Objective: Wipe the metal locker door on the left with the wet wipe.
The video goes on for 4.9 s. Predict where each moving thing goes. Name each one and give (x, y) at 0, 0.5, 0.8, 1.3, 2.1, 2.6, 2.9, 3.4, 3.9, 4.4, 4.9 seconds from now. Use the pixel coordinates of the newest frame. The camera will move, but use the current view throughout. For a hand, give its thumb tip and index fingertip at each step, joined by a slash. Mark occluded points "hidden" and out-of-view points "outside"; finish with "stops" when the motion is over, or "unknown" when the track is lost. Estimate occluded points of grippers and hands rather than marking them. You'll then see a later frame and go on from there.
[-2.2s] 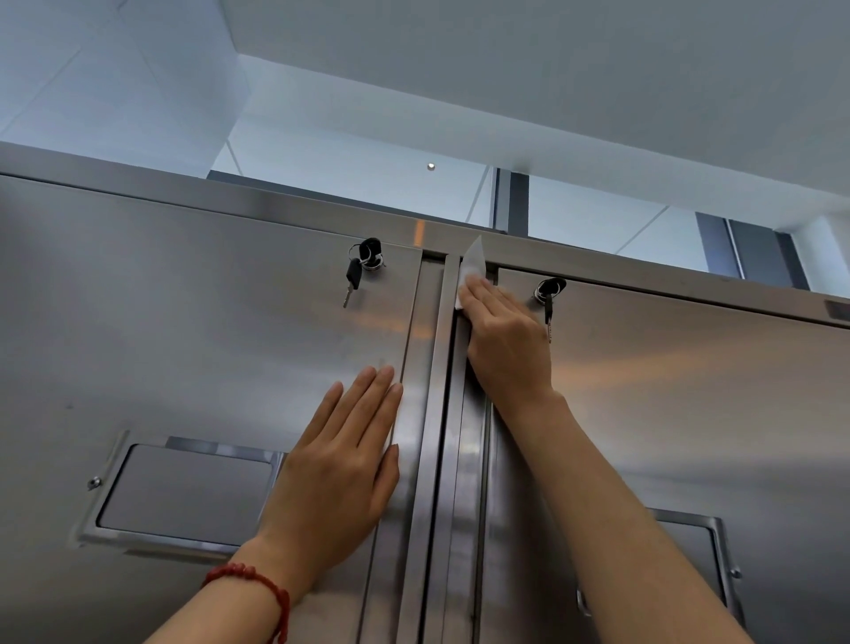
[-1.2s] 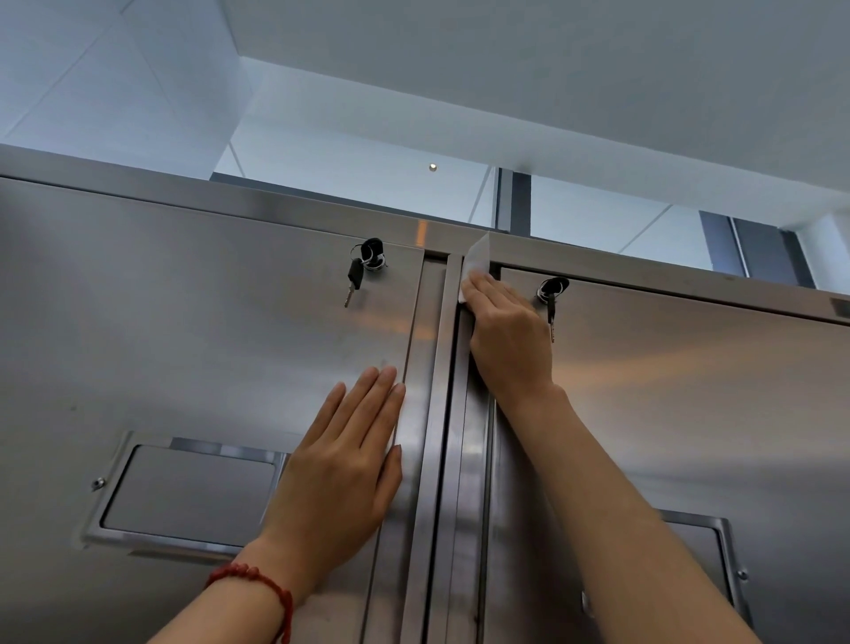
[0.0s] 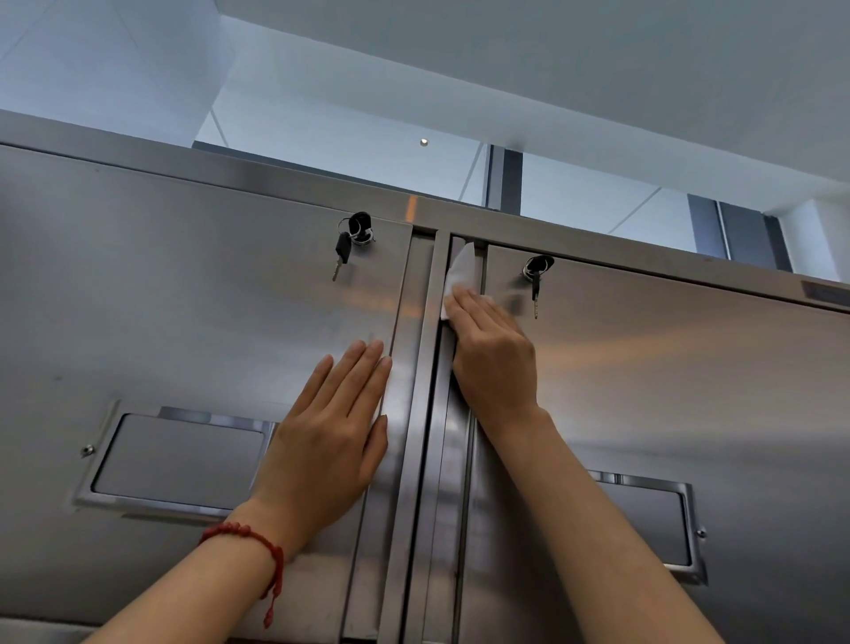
white wet wipe: (458, 277) (456, 303) (456, 301) (454, 317) (451, 332) (450, 343) (450, 349) (450, 345) (450, 361) (450, 371) (449, 368)
right hand: (459, 330)/(453, 300) (455, 357)/(450, 324) (453, 358)/(449, 323) (450, 371)/(449, 340) (449, 385)/(448, 353) (443, 404)/(445, 367) (444, 410)/(445, 374) (444, 408)/(445, 370) (443, 427)/(442, 388) (446, 435)/(441, 395) (448, 432)/(443, 392)

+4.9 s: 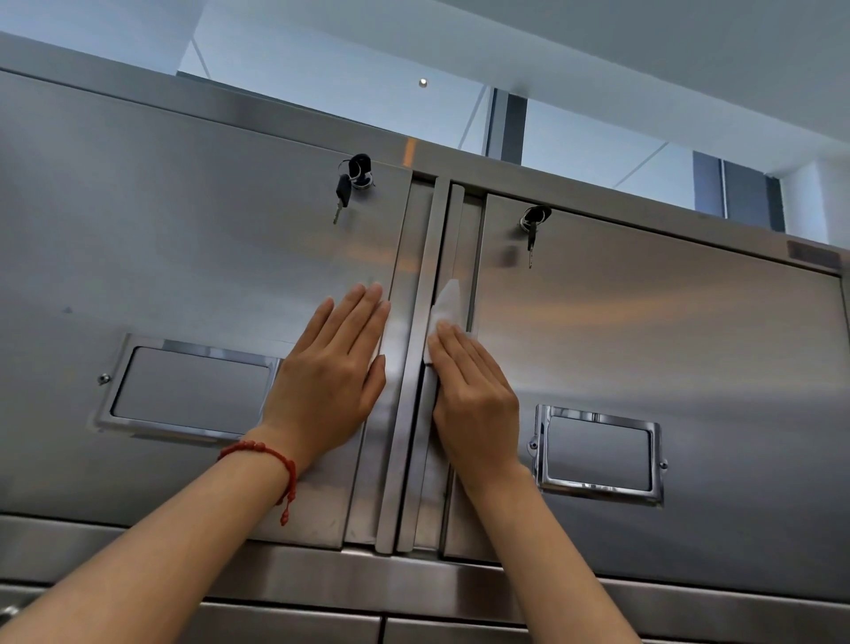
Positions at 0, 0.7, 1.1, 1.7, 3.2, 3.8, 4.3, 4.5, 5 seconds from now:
white wet wipe: (445, 315) (442, 340) (443, 347) (442, 350) (432, 394) (431, 415) (431, 415) (431, 414) (429, 434)
right hand: (441, 374)/(438, 336) (443, 401)/(433, 362) (438, 407)/(432, 369) (442, 409)/(433, 370) (441, 434)/(423, 412) (438, 457)/(423, 434) (444, 456)/(423, 431) (445, 459)/(422, 432) (438, 476)/(420, 449)

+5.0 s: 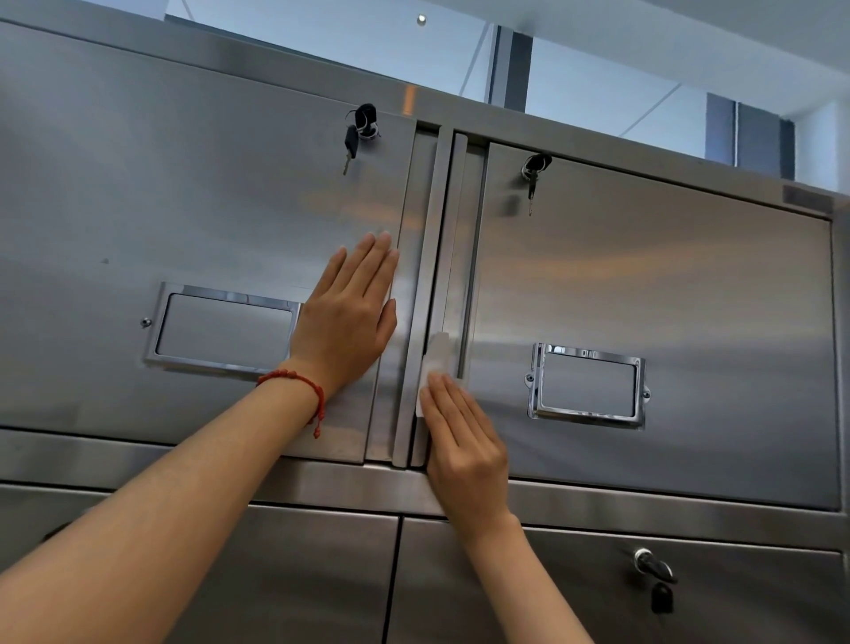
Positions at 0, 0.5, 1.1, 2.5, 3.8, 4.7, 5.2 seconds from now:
white wet wipe: (437, 368) (437, 378) (435, 392) (429, 413) (427, 416) (438, 385) (437, 372)
right hand: (445, 403)/(429, 382) (437, 414)/(426, 393) (435, 430)/(423, 410) (429, 455)/(419, 432) (429, 457)/(419, 434) (426, 433)/(422, 404) (435, 412)/(427, 389)

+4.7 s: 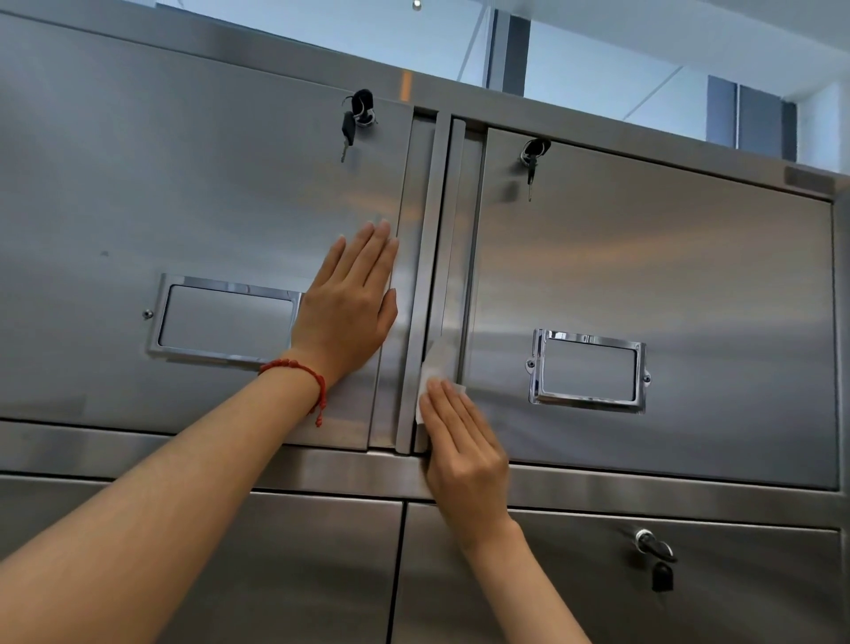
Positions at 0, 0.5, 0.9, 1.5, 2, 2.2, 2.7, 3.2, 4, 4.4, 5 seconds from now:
white wet wipe: (440, 373) (439, 360) (438, 357) (441, 320) (447, 279) (451, 261) (453, 213) (457, 177) (462, 177) (465, 183) (446, 190)
left hand: (389, 287)/(390, 237) (390, 287)/(390, 238) (390, 286)/(389, 237) (390, 288)/(389, 238) (392, 288)/(388, 240) (393, 286)/(389, 240) (395, 286)/(390, 242) (394, 287)/(389, 244) (394, 286)/(390, 242) (394, 287)/(388, 244) (366, 266)/(365, 228)
right hand: (428, 421)/(424, 391) (437, 400)/(429, 376) (433, 397)/(427, 373) (449, 361)/(435, 335) (456, 332)/(441, 295) (455, 315)/(443, 279) (449, 268)/(447, 234) (458, 225)/(452, 196) (454, 226)/(454, 200) (457, 232)/(461, 205) (436, 248)/(439, 213)

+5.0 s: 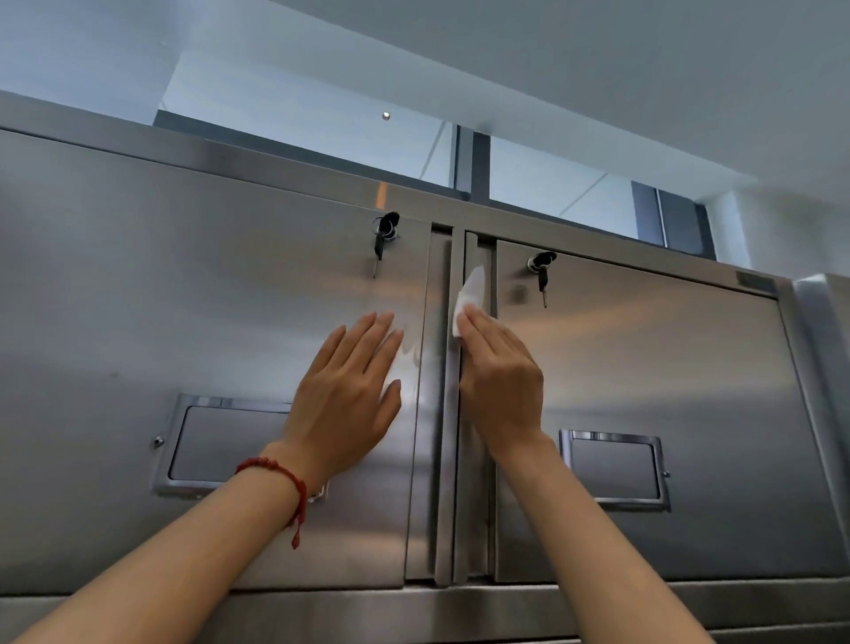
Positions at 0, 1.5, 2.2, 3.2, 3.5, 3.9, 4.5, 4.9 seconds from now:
white wet wipe: (469, 299) (459, 294) (458, 275) (460, 278) (461, 261) (461, 251) stops
right hand: (459, 351)/(463, 320) (459, 344)/(453, 318) (464, 316)/(453, 293) (460, 318)/(454, 296) (462, 297)/(454, 277) (464, 292)/(455, 270) stops

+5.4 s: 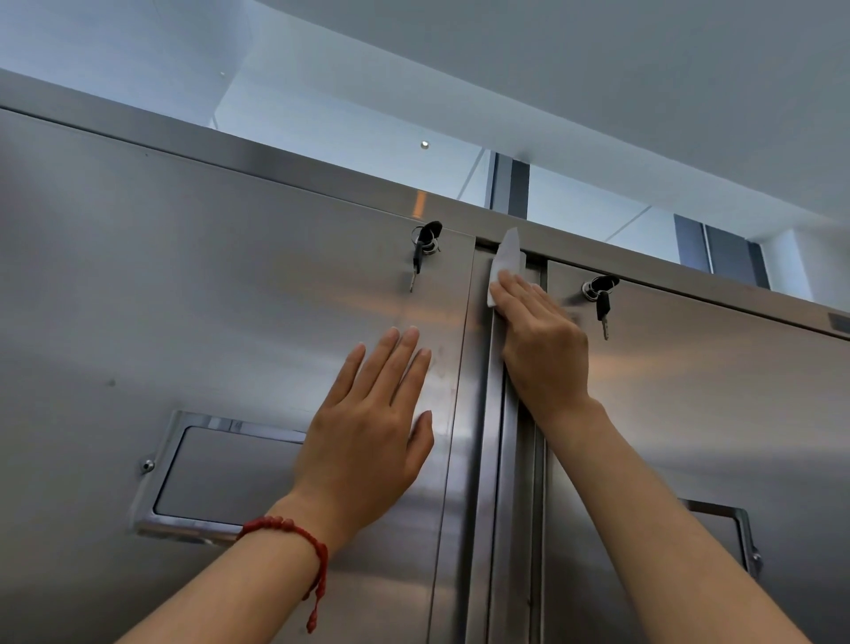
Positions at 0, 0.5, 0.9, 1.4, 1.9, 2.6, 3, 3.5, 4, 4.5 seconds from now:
white wet wipe: (506, 266) (507, 261) (506, 259) (504, 282) (505, 292) (502, 321) (502, 328) (501, 336) (500, 346) (499, 356)
right hand: (513, 315)/(499, 285) (510, 309)/(499, 280) (508, 309)/(500, 281) (504, 331)/(496, 303) (501, 344)/(496, 311) (494, 379)/(494, 345) (492, 384)/(493, 351) (493, 394)/(491, 360) (491, 406)/(490, 372) (496, 415)/(492, 380)

